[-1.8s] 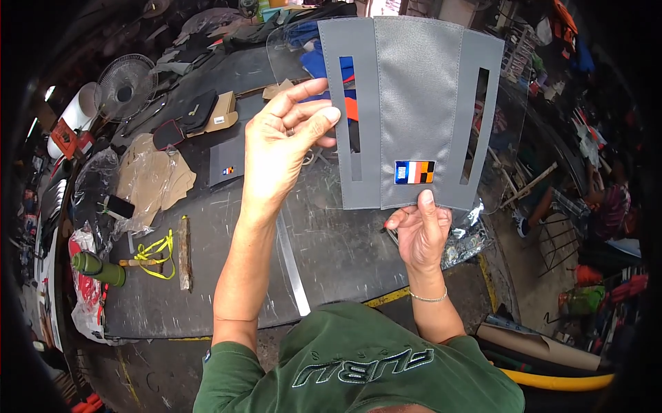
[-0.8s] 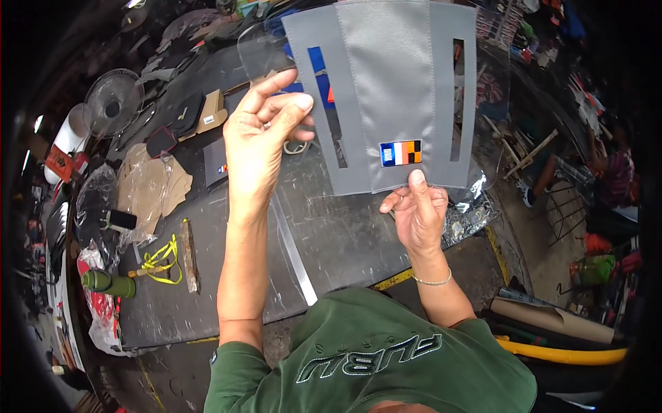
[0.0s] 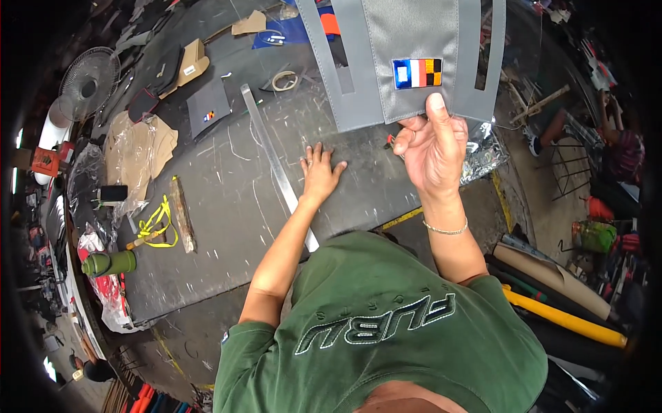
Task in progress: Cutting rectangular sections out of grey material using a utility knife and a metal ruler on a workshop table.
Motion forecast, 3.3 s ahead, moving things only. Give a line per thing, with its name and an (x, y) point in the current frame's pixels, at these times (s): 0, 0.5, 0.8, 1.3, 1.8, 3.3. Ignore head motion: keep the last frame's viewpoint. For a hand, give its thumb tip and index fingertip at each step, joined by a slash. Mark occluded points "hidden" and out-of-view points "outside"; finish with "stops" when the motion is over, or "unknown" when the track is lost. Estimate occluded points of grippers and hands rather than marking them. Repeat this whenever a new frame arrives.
grey slotted panel with flag badge: (409, 41) (400, 51) (379, 95) (442, 114) (474, 89) (461, 109)
left hand: (348, 165)/(332, 149) (347, 171)/(333, 152) (342, 172)/(327, 156) (342, 171)/(328, 152) (335, 172)/(322, 155) (344, 174)/(329, 156)
right hand: (445, 99)/(419, 90) (436, 102)/(415, 97) (401, 144)/(393, 141) (450, 134)/(445, 131) (470, 109)/(464, 107) (460, 141)/(469, 129)

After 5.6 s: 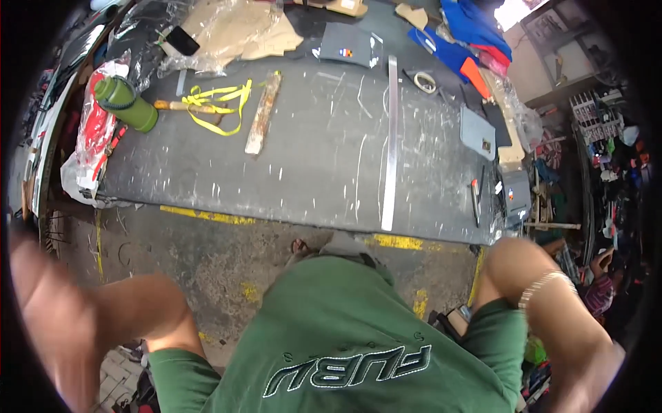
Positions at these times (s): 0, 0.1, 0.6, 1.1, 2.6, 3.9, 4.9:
grey panel with flag badge: (346, 44) (346, 44) (344, 49) (350, 43) (289, 177) (300, 167) (300, 162)
utility knife with red end: (476, 201) (476, 201) (476, 201) (476, 201) (476, 201) (336, 184) (292, 188)
right hand: (594, 263)/(588, 195) (583, 222)/(569, 145) (366, 64)/(363, 76) (367, 57)/(360, 62) (443, 176)/(443, 180) (336, 194)/(331, 173) (288, 192)/(278, 176)

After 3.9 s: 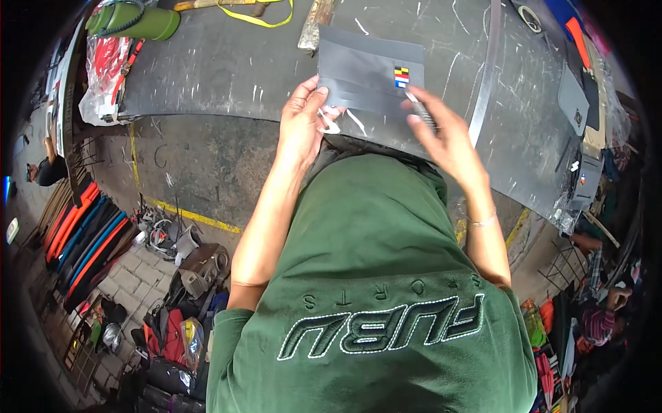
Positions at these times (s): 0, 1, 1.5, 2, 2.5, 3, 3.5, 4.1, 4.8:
grey panel with flag badge: (370, 72) (372, 71) (373, 74) (372, 75) (374, 76) (393, 75) stops
utility knife with red end: (422, 110) (359, 104) (355, 103) (355, 102) (360, 99) (385, 121) (377, 120) stops
left hand: (325, 89)/(326, 76) (323, 90)/(331, 85) (326, 92)/(332, 85) (328, 92)/(335, 86) (330, 94)/(335, 89) (356, 110)/(356, 91) (352, 108)/(353, 102) stops
right hand: (416, 119)/(413, 90) (352, 105)/(340, 82) (351, 108)/(340, 80) (352, 105)/(343, 82) (357, 103)/(349, 78) (384, 127)/(386, 115) (377, 125)/(377, 113) stops

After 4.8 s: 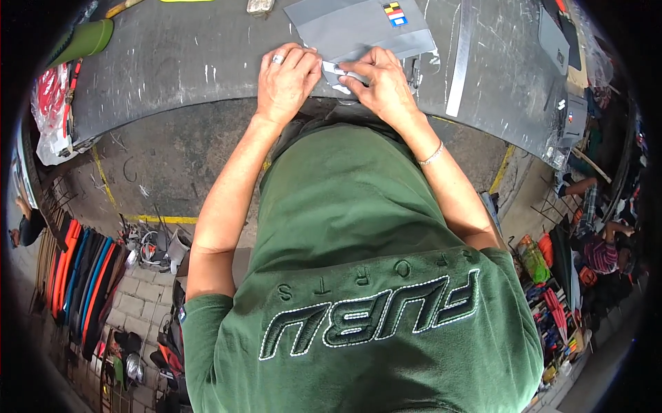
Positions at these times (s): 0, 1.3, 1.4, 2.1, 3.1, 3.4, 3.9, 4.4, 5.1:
grey panel with flag badge: (359, 29) (361, 31) (361, 31) (362, 31) (359, 30) (357, 30) (358, 29) (356, 28) (348, 21)
utility knife with red end: (351, 74) (353, 74) (353, 74) (362, 69) (396, 55) (398, 53) (426, 44) (436, 42) (429, 41)
left hand: (321, 68)/(320, 59) (322, 64)/(322, 57) (323, 64)/(322, 57) (323, 66)/(322, 59) (333, 61)/(330, 54) (331, 60)/(329, 56) (333, 61)/(329, 54) (332, 61)/(327, 55) (330, 38)/(333, 22)
right hand: (348, 82)/(347, 65) (350, 81)/(349, 65) (349, 80)/(349, 64) (356, 75)/(357, 60) (386, 60)/(390, 46) (389, 58)/(394, 45) (415, 45)/(422, 36) (428, 42)/(436, 31) (420, 42)/(426, 31)

